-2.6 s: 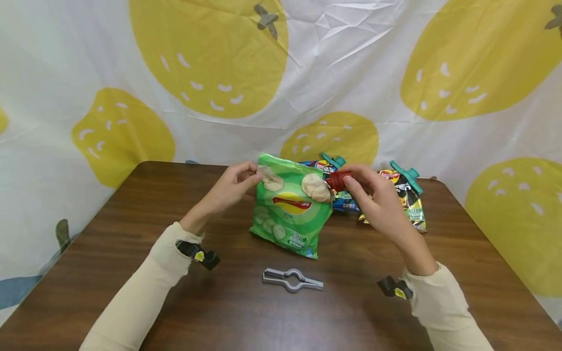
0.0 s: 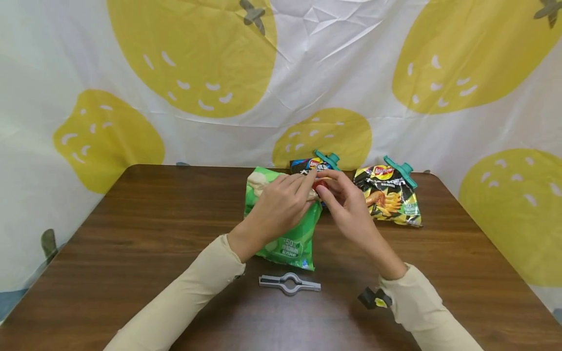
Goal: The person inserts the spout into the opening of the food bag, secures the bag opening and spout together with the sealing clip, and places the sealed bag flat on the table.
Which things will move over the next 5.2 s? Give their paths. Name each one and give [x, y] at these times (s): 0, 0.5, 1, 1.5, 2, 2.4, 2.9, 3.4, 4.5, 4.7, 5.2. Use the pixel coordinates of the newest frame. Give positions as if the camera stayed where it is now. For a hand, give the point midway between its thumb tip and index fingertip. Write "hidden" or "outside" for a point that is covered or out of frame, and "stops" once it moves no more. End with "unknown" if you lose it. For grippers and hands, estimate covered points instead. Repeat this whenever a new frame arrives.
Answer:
green Lay's chip bag: [284, 224] [281, 225] [275, 221] [271, 217] [268, 214] [265, 210] [278, 220] [285, 227] [282, 232] [291, 235] [290, 251]
red-capped spout: [319, 185] [318, 192] [312, 185] [308, 182] [302, 177] [297, 172] [314, 184] [327, 205] [330, 209] [333, 205] [330, 213]
gray sealing clip: [290, 284] [290, 284] [290, 284] [285, 285] [288, 279] [310, 239] [325, 204] [330, 208] [317, 205] [321, 201] [317, 212]
left hand: [318, 186] [317, 190] [314, 186] [310, 183] [305, 177] [302, 174] [313, 185] [327, 201] [284, 198] [289, 204] [284, 202]
right hand: [319, 180] [316, 180] [315, 203] [295, 289] [297, 283] [314, 245] [328, 213] [329, 211] [323, 204] [326, 202] [320, 210]

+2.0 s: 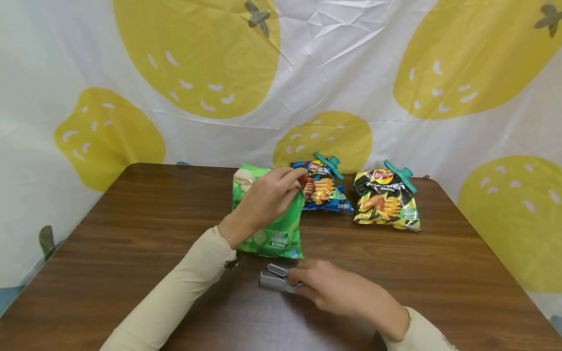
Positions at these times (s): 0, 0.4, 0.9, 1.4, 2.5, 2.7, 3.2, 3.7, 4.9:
green Lay's chip bag: [268, 214] [265, 211] [277, 221] [285, 228] [282, 233] [291, 237] [290, 252] [282, 263] [272, 257]
red-capped spout: [302, 178] [298, 173] [314, 186] [327, 207] [330, 211] [333, 207] [329, 216] [322, 224] [315, 218]
gray sealing clip: [286, 280] [309, 241] [325, 206] [330, 210] [317, 206] [321, 203] [317, 214] [310, 222] [307, 220]
left hand: [306, 179] [303, 176] [314, 186] [327, 203] [284, 200] [289, 205] [284, 203] [307, 216] [265, 240]
right hand: [296, 284] [313, 246] [328, 215] [328, 213] [323, 207] [326, 204] [320, 212] [313, 224] unknown

